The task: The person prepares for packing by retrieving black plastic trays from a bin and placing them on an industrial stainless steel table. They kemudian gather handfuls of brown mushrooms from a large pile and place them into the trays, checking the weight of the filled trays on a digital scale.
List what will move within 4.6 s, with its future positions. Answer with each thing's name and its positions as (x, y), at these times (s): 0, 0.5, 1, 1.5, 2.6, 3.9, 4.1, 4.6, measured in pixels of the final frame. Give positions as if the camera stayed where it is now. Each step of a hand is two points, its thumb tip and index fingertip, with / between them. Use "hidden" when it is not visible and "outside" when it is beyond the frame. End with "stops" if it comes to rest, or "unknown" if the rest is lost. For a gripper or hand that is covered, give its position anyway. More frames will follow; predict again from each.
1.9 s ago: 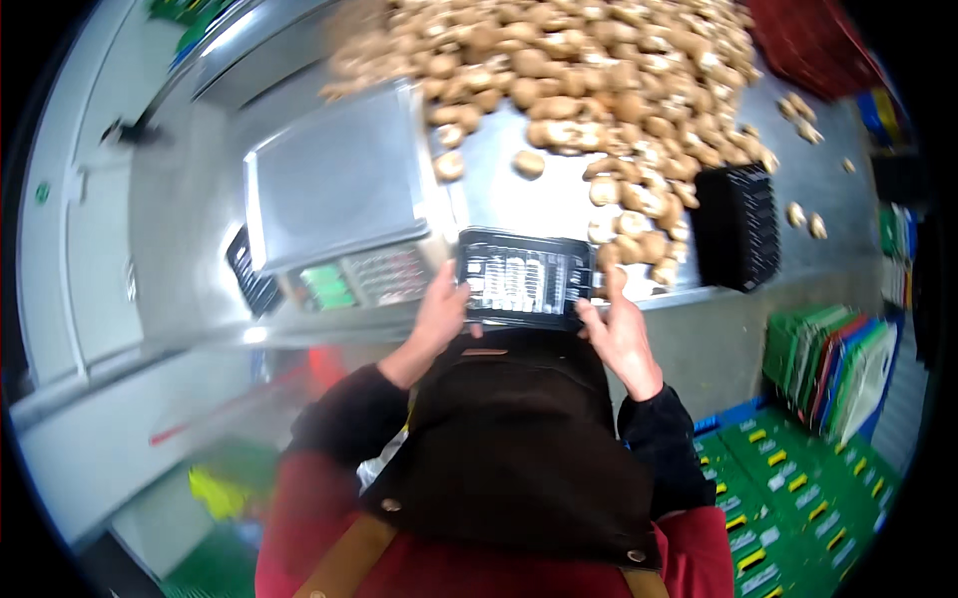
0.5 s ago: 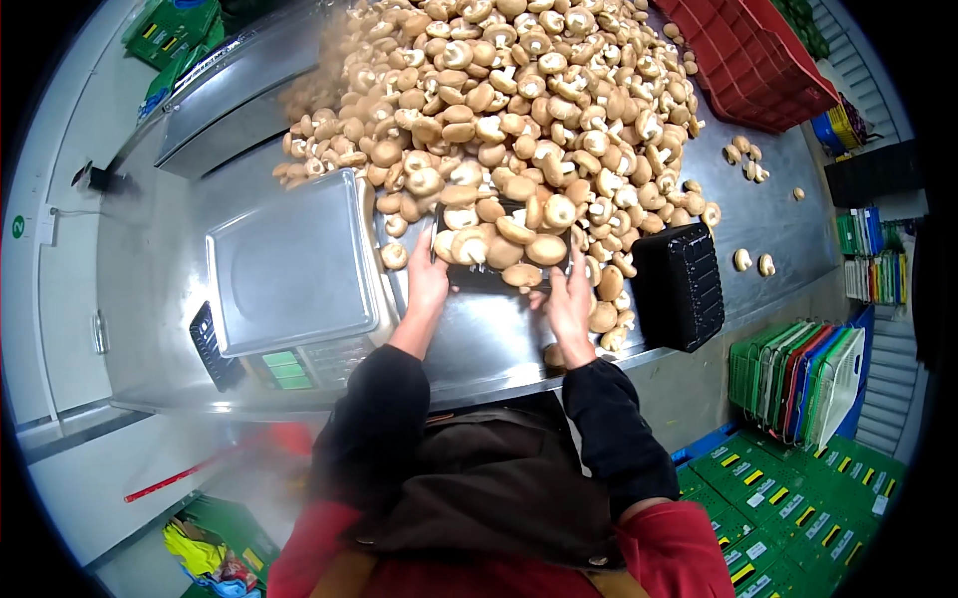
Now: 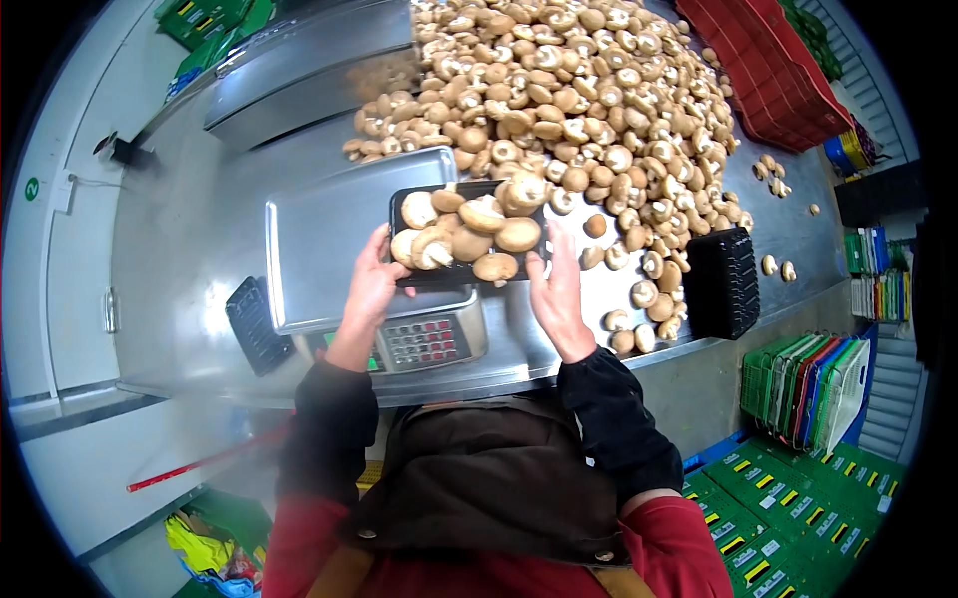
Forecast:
black plastic tray: (467, 233) (372, 261) stops
brown mushroom: hidden (372, 209) (372, 209) (325, 202) hidden hidden hidden hidden
left hand: (409, 269)/(401, 222) (318, 286)/(310, 249) (302, 229)/(291, 207) (331, 208)/(333, 198) (382, 299)/(369, 220) (401, 276)/(384, 217) (397, 258)/(401, 220) (394, 256)/(395, 218)
right hand: (534, 255)/(550, 221) (439, 245)/(444, 199) (463, 211)/(463, 180) (504, 253)/(501, 228) (406, 281)/(397, 215) (417, 277)/(416, 239) (425, 300)/(410, 269) (430, 306)/(410, 265)

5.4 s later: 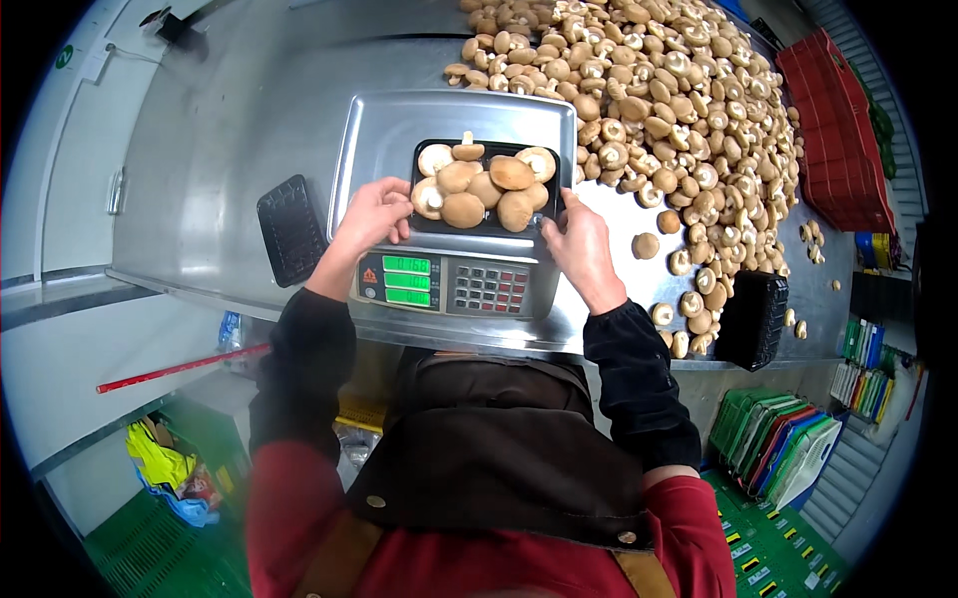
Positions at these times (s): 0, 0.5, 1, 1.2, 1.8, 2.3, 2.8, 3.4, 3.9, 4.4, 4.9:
black plastic tray: (485, 187) (469, 115) outside (213, 4) stops
digital scale: (454, 203) (454, 203) (454, 203) (454, 203) (453, 199) (413, 196) (413, 196) (413, 196) (413, 196) (410, 221) (430, 145)
handful of brown mushrooms: hidden (491, 57) (491, 57) (491, 57) (491, 57) (483, 58) (519, 96) (628, 160) (566, 178) (583, 204) (591, 204)
left hand: (410, 206)/(414, 195) (400, 153)/(399, 129) (389, 1)/outside (351, 26)/(343, 20) (335, 219)/(338, 209) (321, 168)/(298, 147) (506, 113)/(477, 101) (617, 177)/(602, 127) (456, 270)/(439, 212) (364, 315)/(376, 313) (383, 246)/(394, 242)
right hand: (548, 222)/(563, 195) (547, 147)/(555, 119) outside (525, 19)/(525, 12) (559, 228)/(569, 205) (493, 70)/(491, 53) (495, 90)/(496, 77) (637, 155)/(631, 127) (539, 167)/(541, 126) (561, 227)/(560, 197) (583, 226)/(582, 208)

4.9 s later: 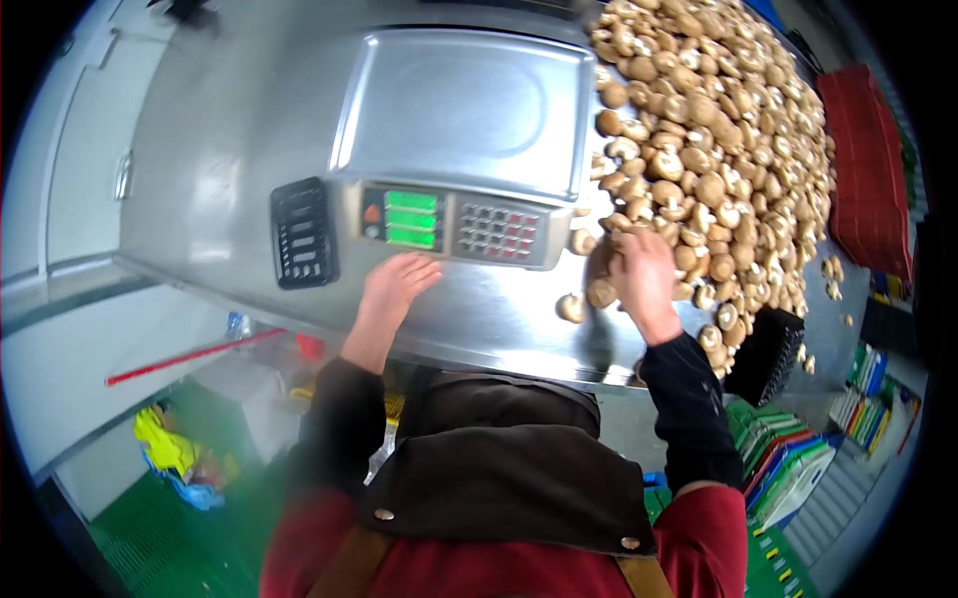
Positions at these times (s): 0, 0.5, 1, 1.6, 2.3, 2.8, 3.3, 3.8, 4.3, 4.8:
black plastic tray: (302, 233) (312, 230) (550, 358) (632, 288) (662, 274) (657, 221) (505, 119) outside stops
left hand: (405, 258)/(416, 253) (291, 259)/(280, 258) (491, 302)/(498, 281) (572, 264)/(576, 250) (600, 251)/(603, 226) (558, 202)/(562, 166) (414, 132)/(416, 118) (465, 59)/(465, 39) (526, 295)/(536, 269) (607, 285)/(628, 246)
right hand: (616, 257)/(618, 239) (635, 322)/(630, 298) (582, 358)/(582, 337) (637, 314)/(634, 310) (661, 318)/(658, 303) (666, 271)/(670, 248) (559, 160)/(583, 135) (526, 140)/(531, 88) (654, 222)/(667, 197) (778, 361)/(793, 373)

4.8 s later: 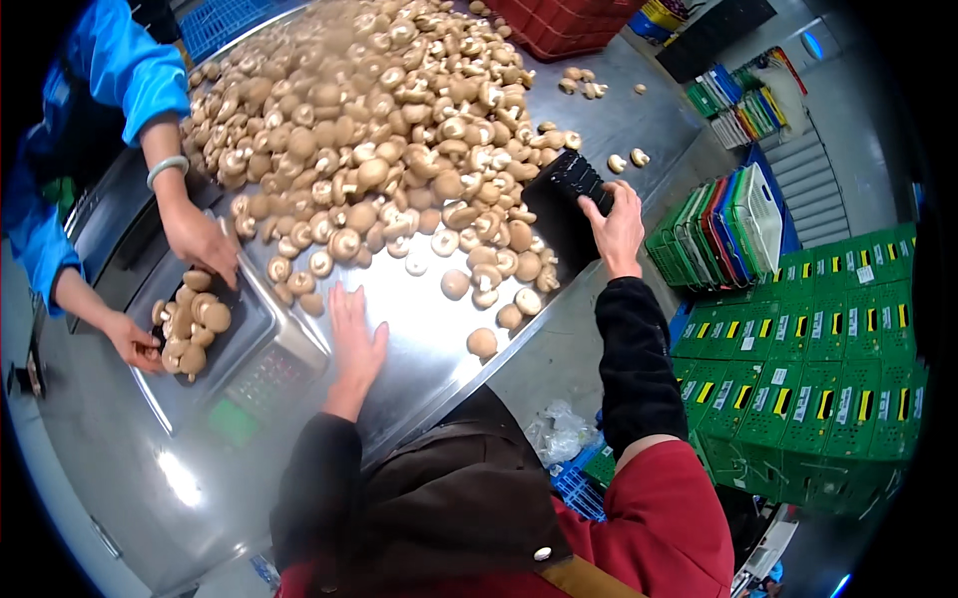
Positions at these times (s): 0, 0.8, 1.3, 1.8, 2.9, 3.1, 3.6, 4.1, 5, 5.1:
black plastic tray: (576, 179) (577, 188) (576, 191) (598, 187) (434, 317) (435, 322) (411, 320) (402, 349) (417, 362) (412, 363)
black plastic tray: hidden (574, 187) (572, 189) (594, 185) (436, 314) (436, 319) (410, 318) (400, 347) (415, 360) (410, 361)
left hand: (383, 329)/(361, 291) (362, 356)/(345, 321) (372, 371)/(359, 340) (372, 366)/(361, 335) (448, 315)/(452, 314) (434, 322)/(435, 323) (398, 334)/(396, 341) (397, 356)/(390, 354) (389, 377)/(392, 375) (389, 374)/(390, 375)
right hand: (582, 202)/(607, 191) (580, 222)/(608, 182) (576, 228)/(606, 185) (592, 227)/(633, 185) (448, 342)/(438, 295) (438, 345)/(440, 288) (445, 334)/(461, 279) (440, 314)/(414, 317) (450, 337)/(434, 326) (446, 337)/(431, 327)

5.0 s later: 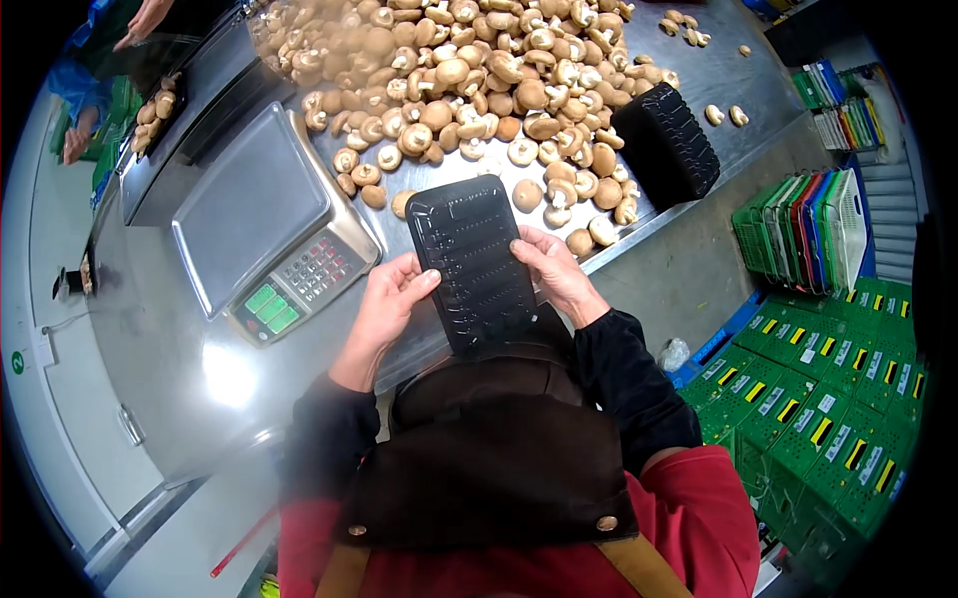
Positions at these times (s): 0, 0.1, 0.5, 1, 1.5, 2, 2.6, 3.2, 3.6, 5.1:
black plastic tray: (472, 265) (466, 265) (461, 282) (453, 295) (447, 319) (441, 317) (437, 311) (470, 238) (437, 225) (433, 144)
black plastic tray: (472, 265) (467, 265) (463, 283) (457, 296) (459, 319) (455, 320) (460, 305) (515, 211) outside outside
left hand: (437, 273)/(442, 272) (438, 270)/(439, 272) (446, 284)/(423, 295) (405, 281)/(418, 276) (463, 329)/(445, 250) (458, 321)/(444, 248) (433, 303)/(457, 258) (444, 242)/(447, 235) (417, 265)/(423, 263) (401, 182)/(379, 158)
right hand: (511, 243)/(498, 232) (507, 243)/(494, 233) (498, 240)/(490, 232) (494, 279)/(479, 273) (466, 312)/(458, 304) (460, 303)/(454, 301) (448, 285)/(441, 288) (509, 204)/(510, 195) (535, 206)/(550, 187) (517, 138)/(506, 129)

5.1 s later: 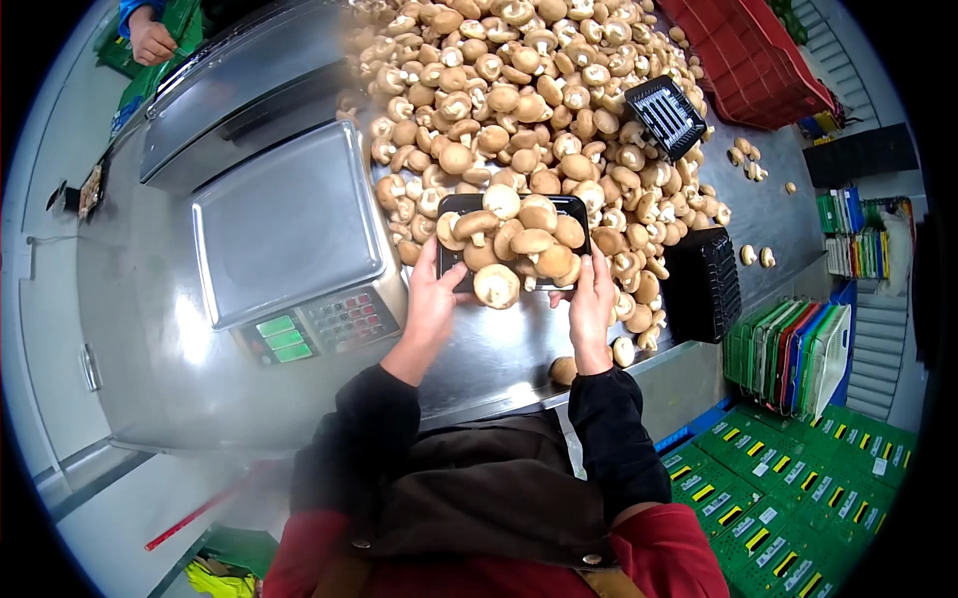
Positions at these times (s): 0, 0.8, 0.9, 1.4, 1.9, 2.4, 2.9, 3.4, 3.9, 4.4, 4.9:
black plastic tray: (513, 244) (294, 210) stops
black plastic tray: (665, 117) (665, 117) (665, 117) (665, 117) (665, 117) (665, 117) (629, 114) (502, 354) (542, 214) (541, 208) (410, 184)
brown mushroom: (495, 286) (295, 279) (295, 279) (316, 301) (512, 229) (491, 215) hidden hidden hidden hidden hidden
left hand: (462, 261)/(442, 223) (262, 249)/(254, 239) (250, 246)/(240, 235) (286, 241)/(277, 201) (214, 325)/(198, 306) (346, 323)/(341, 303) (461, 313)/(463, 289) (459, 361)/(466, 358) (497, 213)/(500, 205) (497, 210)/(498, 197) (356, 211)/(343, 182)
right hand: (586, 256)/(577, 238) (358, 217)/(358, 179) (328, 279)/(306, 239) (341, 314)/(330, 295) (521, 234)/(520, 218) (506, 224)/(506, 207) (608, 179)/(612, 169) (548, 361)/(560, 337) (579, 236)/(576, 234) (592, 238)/(594, 223) (491, 184)/(493, 165)

